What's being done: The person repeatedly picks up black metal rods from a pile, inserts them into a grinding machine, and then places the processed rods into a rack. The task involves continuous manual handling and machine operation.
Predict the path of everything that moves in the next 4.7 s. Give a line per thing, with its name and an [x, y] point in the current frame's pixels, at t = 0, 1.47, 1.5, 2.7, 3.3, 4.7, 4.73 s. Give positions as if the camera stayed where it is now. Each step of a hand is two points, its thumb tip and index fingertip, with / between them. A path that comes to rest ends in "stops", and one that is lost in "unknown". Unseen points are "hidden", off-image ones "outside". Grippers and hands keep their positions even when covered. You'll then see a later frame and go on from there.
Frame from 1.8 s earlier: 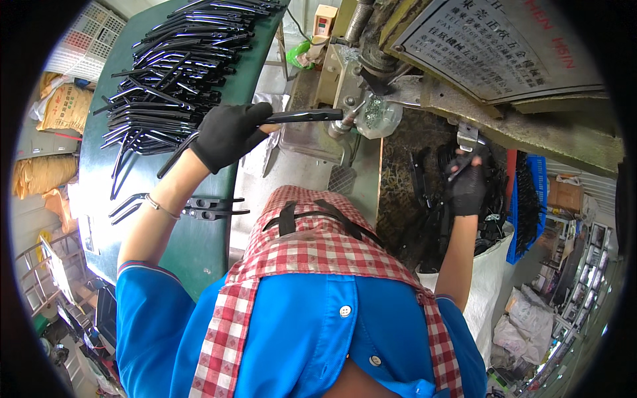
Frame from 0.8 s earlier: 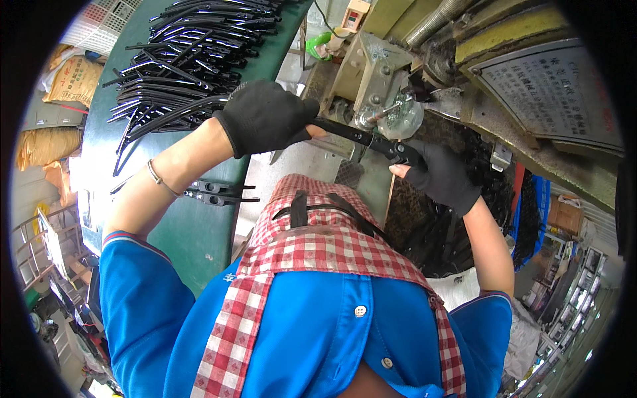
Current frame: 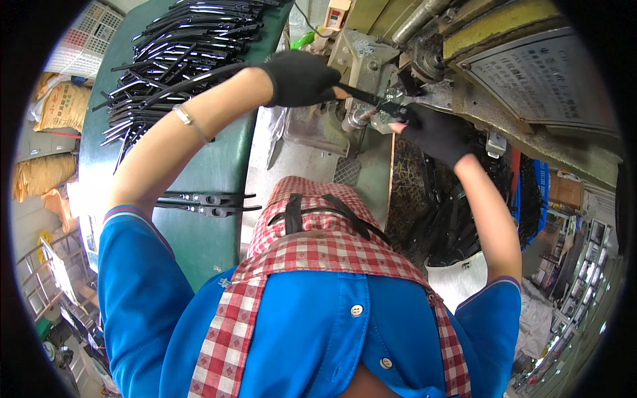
bent black metal rod: [269, 72] [181, 163] [180, 163] [174, 191] stops
black wiper arm head: [400, 112] [291, 161] [284, 167] [216, 193] stops
bent black metal rod: hidden hidden hidden hidden [179, 77] [264, 153] [264, 153]
left hand: [338, 98]/[320, 87] [236, 156]/[244, 143] [220, 162]/[227, 150] [156, 85]/[159, 75] [180, 79]/[192, 60] [321, 151]/[302, 155] [322, 151]/[303, 155]
right hand: [396, 130]/[404, 122] [387, 108]/[394, 108] [389, 108]/[396, 110] [396, 105]/[395, 105] [430, 170]/[431, 167] [415, 142]/[421, 136] [415, 142]/[421, 136]

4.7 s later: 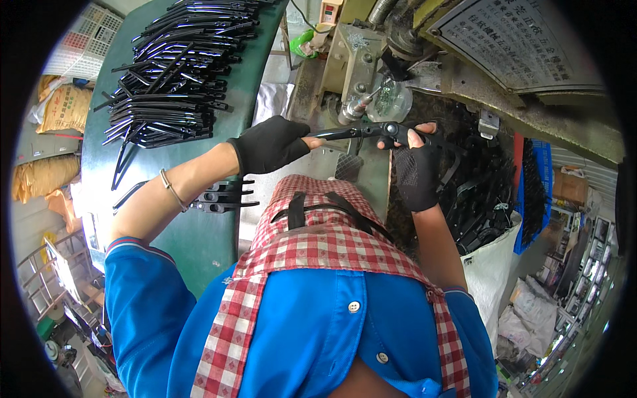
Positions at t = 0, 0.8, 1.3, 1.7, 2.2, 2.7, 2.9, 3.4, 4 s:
bent black metal rod: [261, 147] [267, 79] [267, 71] [271, 74] [265, 70] [253, 79] [238, 121] [136, 185] [184, 173]
black wiper arm head: [392, 130] [404, 97] [404, 98] [395, 102] [398, 104] [377, 87] [373, 117] [211, 175] [211, 174]
left hand: [315, 142]/[297, 148] [333, 88]/[307, 82] [331, 87]/[309, 80] [330, 86]/[313, 79] [327, 91]/[314, 78] [327, 94]/[342, 84] [300, 124]/[315, 111] [173, 166]/[172, 158] [163, 79]/[162, 73]
right hand: [411, 133]/[417, 127] [422, 104]/[423, 102] [420, 106]/[413, 105] [411, 106]/[402, 101] [398, 123]/[396, 117] [386, 105]/[392, 101] [385, 104]/[390, 97] [390, 104]/[394, 103] [383, 86]/[384, 88]

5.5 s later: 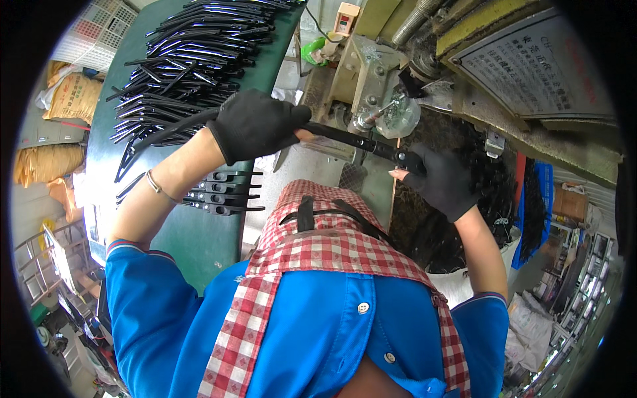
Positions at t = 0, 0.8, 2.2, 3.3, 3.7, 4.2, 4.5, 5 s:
bent black metal rod: [251, 116] [283, 80] [258, 74] [225, 132] [156, 161] [173, 166] stops
black wiper arm head: [398, 156] [410, 112] [407, 110] [369, 141] [220, 161] [220, 168] stops
left hand: [302, 132]/[288, 121] [329, 96]/[320, 84] [292, 81]/[270, 79] [297, 140]/[313, 127] [185, 163]/[183, 151] [174, 107]/[170, 101] [178, 86]/[171, 85] [156, 63]/[151, 63]
right hand: [398, 173]/[410, 153] [405, 127]/[417, 113] [400, 128]/[421, 124] [393, 120]/[402, 117] [391, 113]/[398, 115] [406, 112]/[405, 113] [405, 97]/[406, 97] [417, 115]/[414, 111]

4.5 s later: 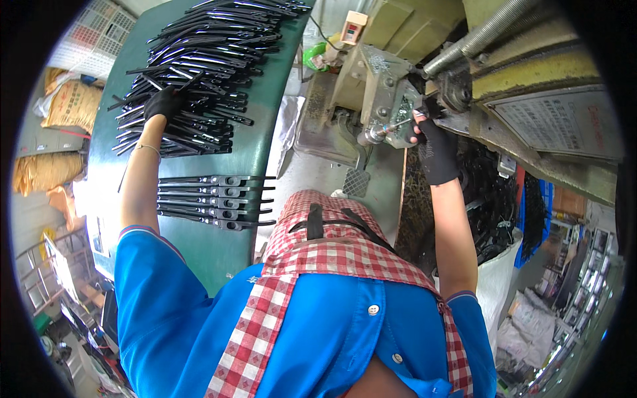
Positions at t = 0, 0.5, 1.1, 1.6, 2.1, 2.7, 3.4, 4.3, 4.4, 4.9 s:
bent black metal rod: hidden [152, 72] [180, 21] [267, 126] [312, 151] [312, 158] [318, 103] [289, 87] [287, 89] [240, 158]
black wiper arm head: hidden hidden hidden hidden [434, 166] [414, 161] [415, 125] [415, 132] [416, 133] [358, 174]
left hand: [183, 95]/[175, 94] [160, 71]/[155, 70] [190, 16]/[188, 5] [295, 135]/[300, 119] [359, 160]/[339, 149] [361, 166]/[336, 163] [364, 119]/[341, 117] [358, 116]/[356, 95] [360, 119]/[364, 90] [287, 160]/[305, 152]
right hand: [417, 111]/[416, 110] [427, 128]/[424, 124] [425, 130]/[425, 131] [460, 181]/[470, 183] [465, 162]/[460, 162] [434, 153]/[433, 159] [432, 125]/[428, 136] [406, 132]/[407, 132] [401, 122]/[411, 122] [399, 123]/[405, 125]

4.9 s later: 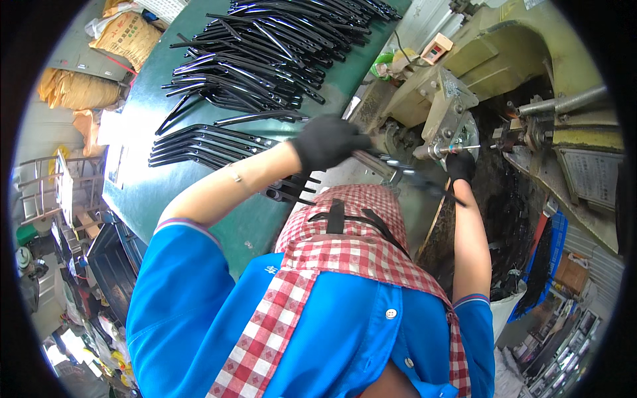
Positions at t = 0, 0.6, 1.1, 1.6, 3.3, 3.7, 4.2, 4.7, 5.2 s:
bent black metal rod: [314, 127] [233, 128] [245, 141] stops
black wiper arm head: [418, 180] [291, 143] [292, 151] stops
bent black metal rod: hidden hidden hidden [269, 76] [398, 138] [414, 101] [396, 84] [392, 85] [389, 85]
black wiper arm head: hidden hidden hidden hidden [469, 179] [477, 157] [465, 156] [475, 162] [484, 152]
left hand: [352, 147]/[372, 145] [248, 128]/[243, 126] [233, 95]/[238, 80] [244, 85]/[260, 73] [411, 160]/[395, 147] [429, 125]/[417, 108] [420, 120]/[420, 107] [424, 125]/[428, 113] [440, 133]/[453, 123]
right hand: [449, 149]/[453, 153] [486, 147]/[485, 147] [481, 144]/[476, 145] [490, 191]/[498, 188] [489, 181]/[491, 182] [498, 166]/[490, 163] [485, 164]/[474, 158] [459, 175]/[457, 175] [454, 158]/[452, 160]

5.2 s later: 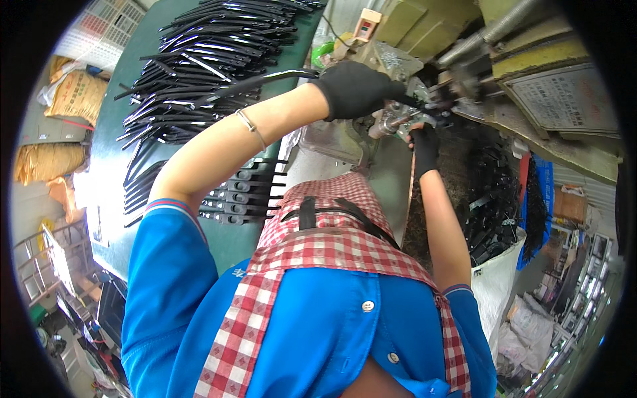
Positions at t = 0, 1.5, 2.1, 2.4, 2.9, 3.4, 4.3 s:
bent black metal rod: [314, 77] [172, 170] [203, 163] [203, 163] [203, 163] [203, 163] hidden
black wiper arm head: [435, 112] [244, 162] [233, 164] [233, 164] [233, 164] [233, 164] hidden
bent black metal rod: hidden hidden hidden hidden hidden [275, 101] [315, 122]
black wiper arm head: hidden hidden hidden hidden hidden [453, 174] [422, 148]
left hand: [382, 107]/[393, 93] [186, 173]/[168, 171] [207, 87]/[203, 75] [203, 75]/[210, 68] [191, 65]/[196, 57] [304, 111]/[322, 93] [370, 142]/[356, 130]
right hand: [412, 127]/[410, 129] [433, 103]/[431, 104] [423, 107]/[422, 107] [432, 153]/[433, 147] [476, 187]/[482, 188] [466, 169]/[451, 169] [429, 145]/[439, 148]

